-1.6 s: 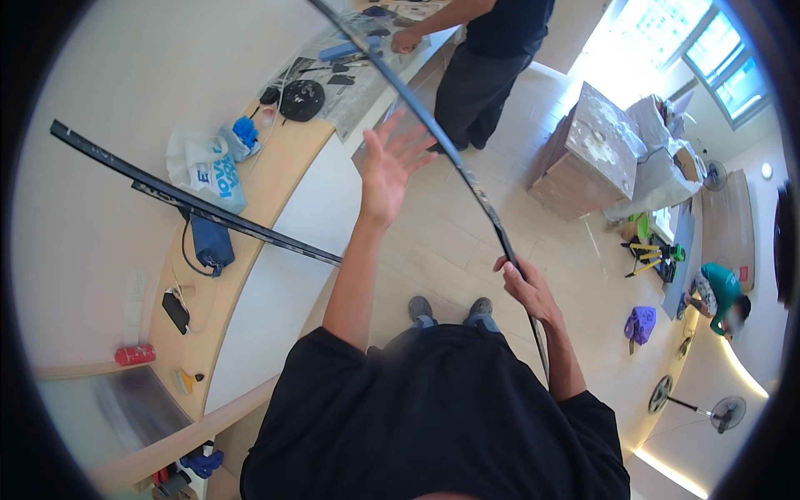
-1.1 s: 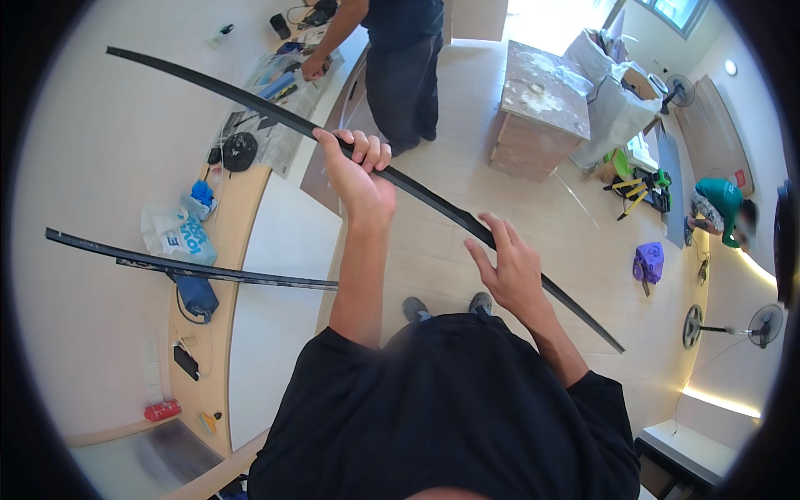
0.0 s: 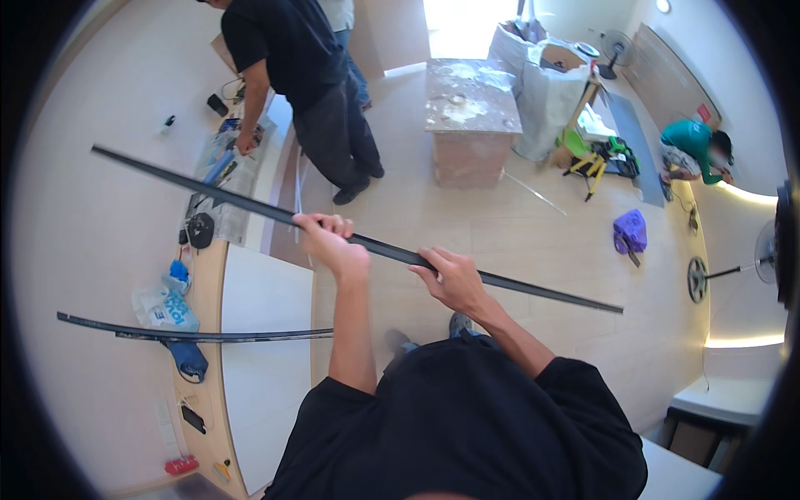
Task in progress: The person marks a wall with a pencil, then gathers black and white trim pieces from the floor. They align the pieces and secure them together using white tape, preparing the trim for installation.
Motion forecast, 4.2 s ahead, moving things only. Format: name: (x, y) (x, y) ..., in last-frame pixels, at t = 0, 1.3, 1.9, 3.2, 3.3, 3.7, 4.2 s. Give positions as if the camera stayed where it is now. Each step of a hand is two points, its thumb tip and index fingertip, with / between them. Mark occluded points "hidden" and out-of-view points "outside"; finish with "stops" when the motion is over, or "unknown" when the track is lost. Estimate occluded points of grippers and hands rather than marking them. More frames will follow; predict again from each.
long black trim strip: (388, 251) (326, 193) (292, 265) (348, 249) (353, 242) (362, 236) (360, 218)
left hand: (294, 213)/(321, 218) (229, 144)/(260, 138) (96, 268)/(118, 262) (83, 356)/(101, 355) (90, 364)/(108, 362) (94, 315)/(107, 307) (116, 223)/(133, 233)
right hand: (416, 268)/(423, 257) (453, 271)/(450, 258) (499, 262)/(517, 256) (503, 215)/(528, 202) (505, 206)/(532, 196) (503, 213)/(532, 195) (503, 225)/(521, 229)

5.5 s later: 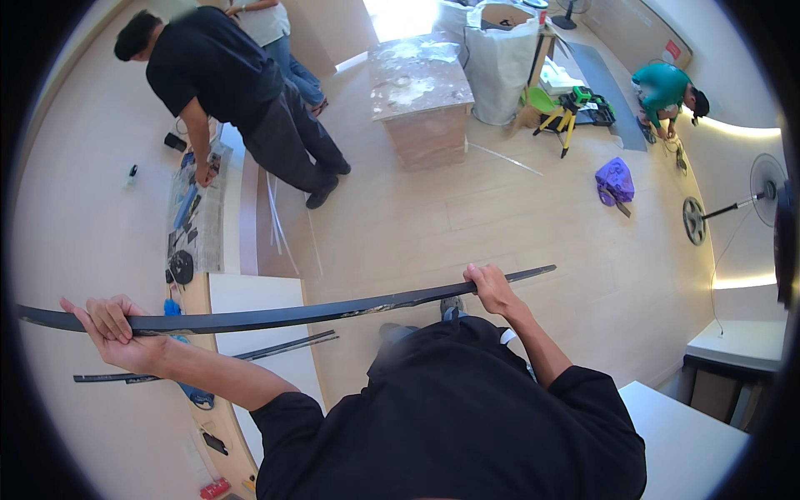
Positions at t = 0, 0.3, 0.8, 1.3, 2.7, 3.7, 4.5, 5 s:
long black trim strip: (338, 309) (306, 337) (255, 351) (209, 401) (162, 355) (182, 350) (164, 385) (155, 372)
bunch of black trim strips: (244, 356) (244, 356) (244, 356) (244, 356) (175, 347) (209, 333) (177, 376) (168, 363)
left hand: (81, 315)/(62, 289) (95, 342)/(70, 324) (69, 352)/(64, 334) (90, 433)/(80, 415) (163, 362)/(158, 361) (173, 348)/(184, 357) (146, 373)/(156, 380) (152, 358)/(161, 364)
right hand: (470, 268)/(472, 287) (451, 275)/(457, 296) (450, 272)/(467, 298) (373, 309)/(387, 321) (196, 367)/(186, 351) (216, 364)/(209, 355) (239, 369)/(232, 357) (307, 341)/(309, 331)

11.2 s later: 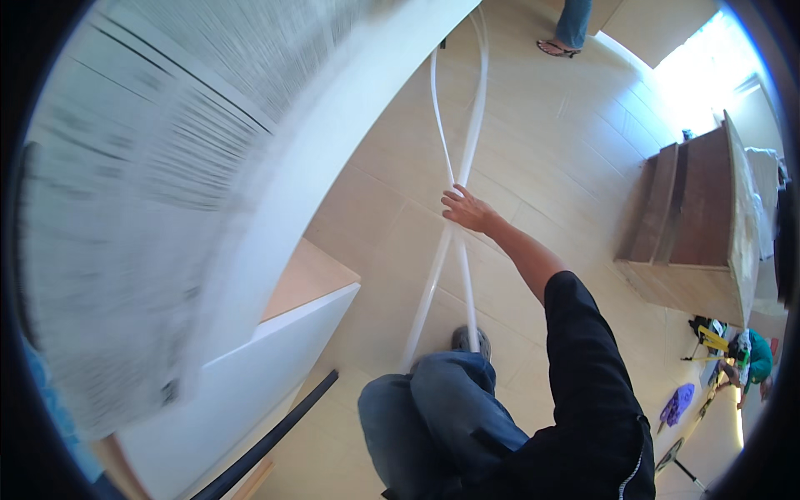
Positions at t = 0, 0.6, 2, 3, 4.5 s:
flexible white trim strip: (458, 200) (637, 282) hidden hidden hidden
right hand: (452, 215)/(450, 216) (623, 320)/(592, 291) unknown

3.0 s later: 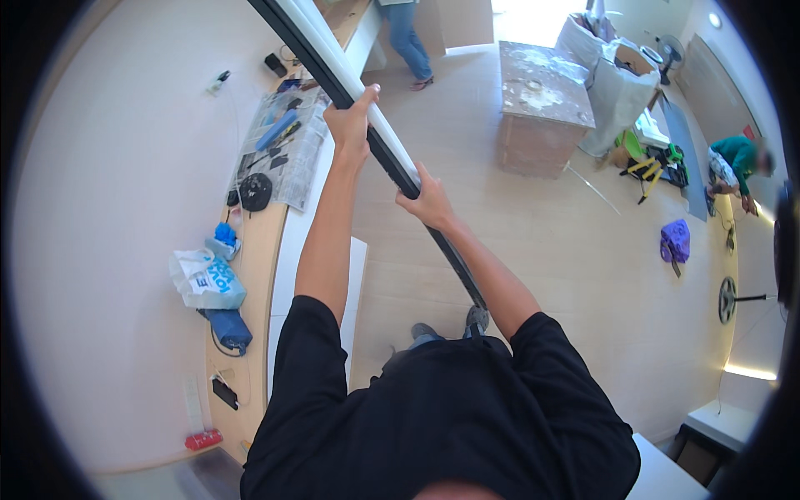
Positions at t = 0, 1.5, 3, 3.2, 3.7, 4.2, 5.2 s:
long black trim strip: (381, 152) (453, 230) (442, 207) (422, 181) (454, 222) (401, 233) (390, 246)
bunch of black trim strips: (381, 152) (455, 227) (442, 207) (422, 181) (455, 220) (402, 231) (392, 242)
flexible white trim strip: (391, 141) (459, 220) (451, 201) (431, 172) (457, 203) (409, 221) (398, 229)
left hand: (377, 88)/(369, 94) (319, 140)/(321, 157) (325, 72)/(331, 86) (286, 35)/(291, 56) (444, 104)/(432, 134) (421, 175)/(420, 178) (437, 241)/(422, 241)
right hand: (398, 192)/(409, 169) (503, 277)/(490, 261) (579, 370)/(583, 369) (555, 337)/(560, 333) (514, 271)/(518, 241) (418, 276)/(417, 241) (422, 280)/(423, 269)

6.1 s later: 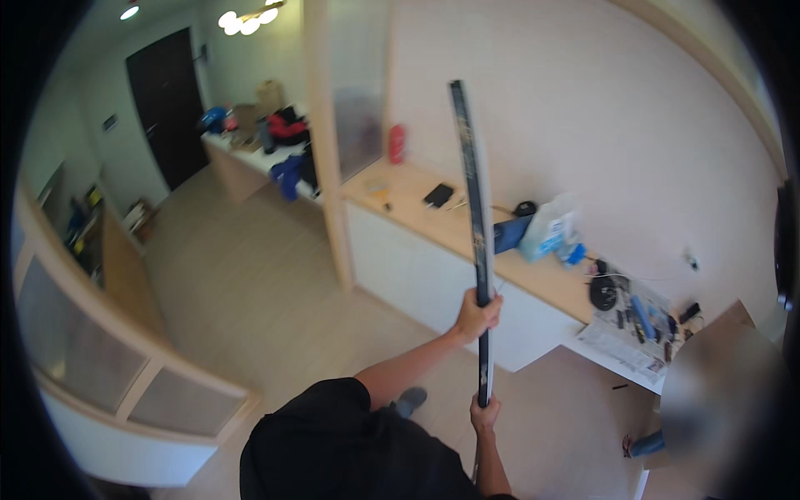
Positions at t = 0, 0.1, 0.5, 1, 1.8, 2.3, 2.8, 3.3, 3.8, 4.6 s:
long black trim strip: (482, 294) (431, 308) (308, 300) (247, 253) (169, 191) (139, 188) (145, 171) (163, 155) (175, 150) (180, 146)
bunch of black trim strips: (482, 294) (431, 308) (308, 300) (247, 253) (169, 191) (139, 188) (145, 171) (163, 154) (175, 149) (180, 146)
flexible white trim strip: (491, 285) (438, 300) (308, 284) (236, 233) (147, 172) (141, 185) (146, 169) (164, 153) (177, 148) (181, 144)
left hand: (504, 296)/(495, 302) (451, 293)/(442, 302) (295, 278)/(308, 278) (236, 230)/(241, 233) (155, 161)/(155, 169) (128, 162)/(128, 168) (136, 150)/(136, 156) (153, 135)/(152, 139) (170, 128)/(170, 132) (180, 128)/(177, 133)
right hand: (475, 393)/(477, 395) (454, 394)/(456, 396) (382, 380)/(391, 384) (316, 322)/(326, 325) (207, 226)/(215, 225) (173, 209)/(179, 208) (170, 191)/(173, 192) (174, 173)/(177, 175) (181, 169)/(183, 172) (181, 169)/(182, 172)

